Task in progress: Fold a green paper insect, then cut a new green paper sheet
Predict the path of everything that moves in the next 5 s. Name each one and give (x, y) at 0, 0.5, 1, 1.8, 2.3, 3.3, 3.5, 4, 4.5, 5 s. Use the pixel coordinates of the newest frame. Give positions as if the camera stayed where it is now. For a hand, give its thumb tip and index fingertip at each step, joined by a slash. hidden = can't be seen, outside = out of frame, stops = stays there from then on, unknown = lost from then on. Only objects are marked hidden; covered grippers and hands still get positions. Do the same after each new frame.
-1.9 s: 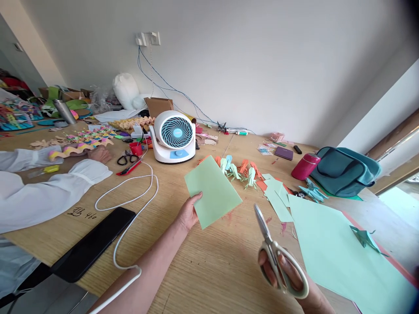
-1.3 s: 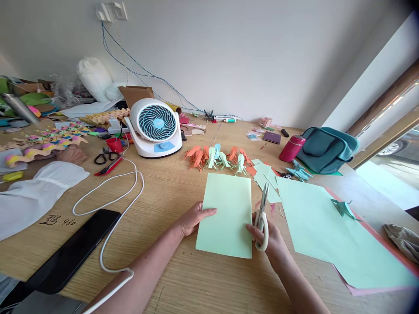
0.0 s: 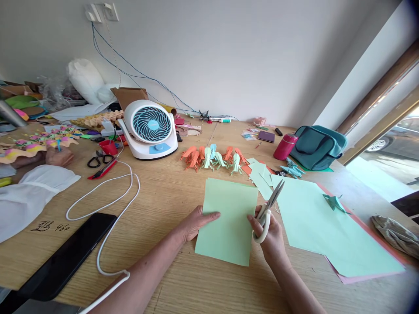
small light green paper sheets: (227, 221) (202, 190) (194, 185) (198, 187) (202, 190) (201, 189) (201, 190) (194, 187) (219, 219) (221, 223)
white-handled scissors: (266, 213) (249, 223) (241, 231) (240, 229) (240, 229) (240, 228) (241, 228) (253, 225) (257, 214) (255, 215)
left hand: (221, 215)/(226, 210) (193, 187)/(194, 184) (186, 184)/(188, 182) (189, 186)/(191, 183) (192, 188)/(195, 185) (193, 188)/(194, 185) (193, 188)/(194, 185) (188, 185)/(190, 182) (215, 209)/(219, 206) (218, 213)/(223, 210)
right hand: (249, 216)/(252, 216) (253, 222)/(235, 230) (247, 231)/(230, 250) (246, 230)/(229, 248) (247, 230)/(229, 249) (249, 230)/(232, 249) (248, 230)/(231, 249) (259, 228)/(242, 241) (243, 219)/(243, 218) (241, 217)/(244, 220)

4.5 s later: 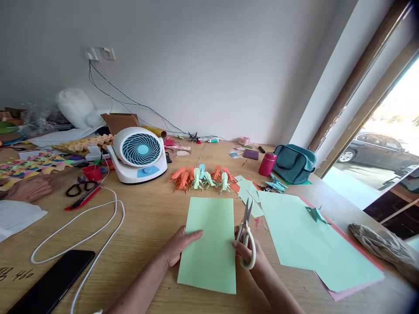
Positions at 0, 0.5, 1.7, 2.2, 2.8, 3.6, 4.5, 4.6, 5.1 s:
small light green paper sheets: (209, 243) (211, 247) (214, 242) (215, 242) (216, 250) (192, 213) (185, 209) stops
white-handled scissors: (245, 234) (244, 236) (249, 234) (249, 234) (250, 231) (239, 240) (230, 252) stops
left hand: (204, 233)/(209, 229) (207, 237)/(213, 234) (206, 237)/(211, 236) (206, 238)/(211, 237) (209, 242)/(214, 239) (184, 213)/(187, 209) (175, 209)/(180, 205) stops
right hand: (233, 241)/(233, 240) (230, 239)/(234, 242) (234, 238)/(241, 240) (235, 238)/(241, 241) (235, 237)/(243, 241) (242, 241)/(226, 249) (236, 252)/(221, 277) stops

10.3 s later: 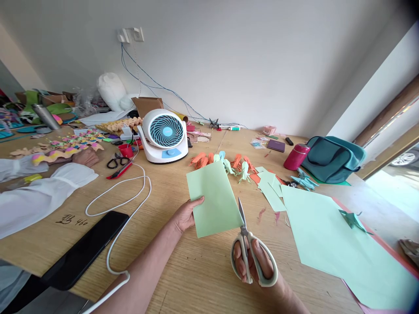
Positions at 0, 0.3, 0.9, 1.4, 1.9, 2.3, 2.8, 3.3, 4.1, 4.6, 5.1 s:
right hand: (253, 239)/(237, 256) (252, 240)/(239, 259) (252, 239)/(239, 257) (253, 240)/(240, 260) (253, 243)/(236, 257) (253, 244)/(234, 255) (253, 245)/(232, 264) (250, 242)/(233, 259) (249, 243)/(237, 261) (249, 244)/(237, 261) (247, 245)/(232, 258)

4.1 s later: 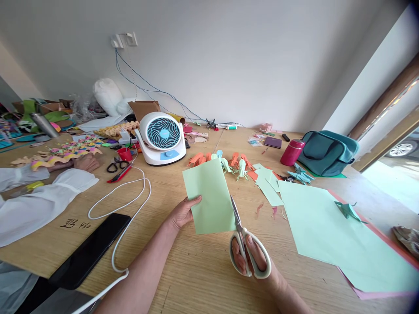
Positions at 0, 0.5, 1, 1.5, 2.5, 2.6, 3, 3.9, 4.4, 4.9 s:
small light green paper sheets: (209, 197) (209, 196) (209, 196) (210, 197) (209, 197) (209, 197) (211, 198) (210, 197) (200, 187) (194, 185)
left hand: (203, 197)/(205, 194) (203, 197)/(205, 193) (203, 197)/(206, 193) (204, 198)/(207, 195) (202, 198)/(206, 194) (203, 198)/(206, 194) (205, 199)/(207, 195) (203, 198)/(206, 193) (193, 191)/(196, 185) (189, 188)/(193, 182)
right hand: (246, 236)/(235, 253) (245, 237)/(235, 254) (244, 238)/(231, 251) (245, 236)/(234, 255) (245, 239)/(236, 259) (244, 239)/(236, 260) (245, 236)/(235, 256) (248, 234)/(235, 251) (246, 238)/(230, 250) (245, 243)/(229, 264)

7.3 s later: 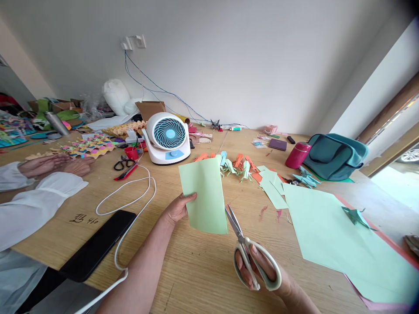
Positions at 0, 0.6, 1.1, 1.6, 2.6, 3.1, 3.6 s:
small light green paper sheets: (204, 195) (213, 200) (213, 198) (214, 202) stops
white-handled scissors: (243, 243) (245, 236) stops
left hand: (197, 194)/(200, 189) (205, 199)/(209, 195) (207, 198)/(210, 193) (208, 200)/(213, 196) (208, 200)/(212, 197) (208, 200)/(211, 195) (210, 202)/(213, 198)
right hand: (249, 246)/(239, 274) (251, 240)/(236, 257) (245, 240)/(234, 254) (244, 240)/(234, 255) stops

